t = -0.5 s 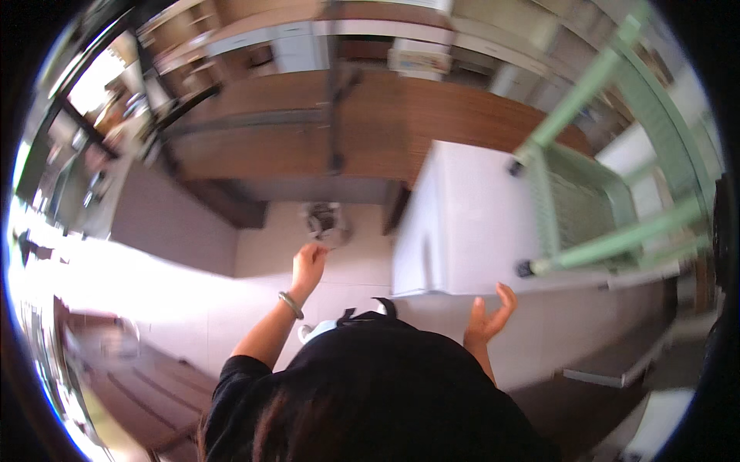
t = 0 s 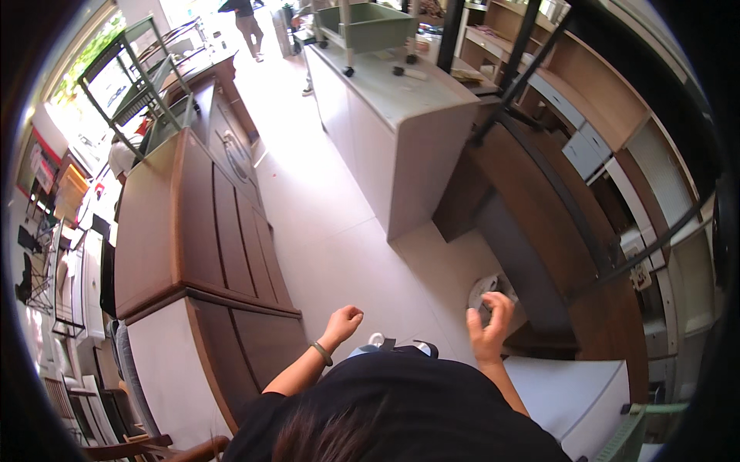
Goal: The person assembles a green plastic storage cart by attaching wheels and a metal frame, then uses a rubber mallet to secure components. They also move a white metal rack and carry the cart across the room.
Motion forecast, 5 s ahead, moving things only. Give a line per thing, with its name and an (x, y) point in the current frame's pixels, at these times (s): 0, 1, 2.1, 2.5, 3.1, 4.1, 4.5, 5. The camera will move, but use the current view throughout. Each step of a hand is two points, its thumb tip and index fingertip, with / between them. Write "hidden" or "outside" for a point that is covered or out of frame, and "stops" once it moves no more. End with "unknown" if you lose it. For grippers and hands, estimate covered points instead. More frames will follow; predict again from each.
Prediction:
black caster wheel with white stem: (402, 72) (402, 72) (418, 34) (357, 38) (357, 38) hidden hidden hidden
left hand: (361, 315)/(359, 314) (256, 202)/(258, 204) (292, 95)/(294, 98) (295, 94)/(297, 97) (260, 95)/(262, 98) (236, 81)/(236, 84) (240, 73)/(240, 74) (246, 43)/(245, 43)
right hand: (473, 313)/(485, 300) (350, 84)/(367, 73) (414, 49)/(423, 43) (359, 26)/(363, 23) (338, 38)/(348, 37) (280, 38)/(281, 39) (269, 38)/(270, 38) (265, 43)/(266, 44)

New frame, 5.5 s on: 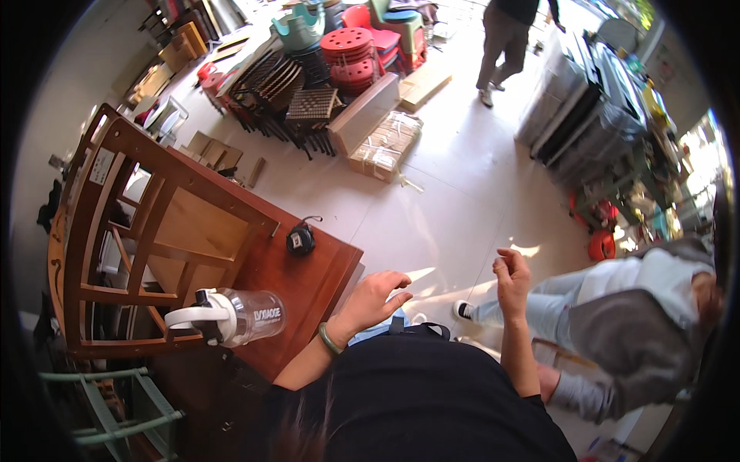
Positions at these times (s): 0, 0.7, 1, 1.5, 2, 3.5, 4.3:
shallow wooden drawer with divider: (364, 113) (364, 113) (364, 113) (364, 113) (364, 113) (365, 123) (378, 118)
left hand: (409, 296)/(405, 284) (434, 149)/(438, 148) (399, 159)/(399, 168) (379, 253)/(381, 255) (323, 145)/(325, 148) (351, 156)/(352, 159) (342, 145)/(344, 155)
right hand: (497, 259)/(497, 254) (500, 182)/(496, 180) (476, 123)/(472, 125) (440, 106)/(444, 111) (420, 88)/(423, 85) (359, 114)/(383, 111) (387, 104)/(391, 112)

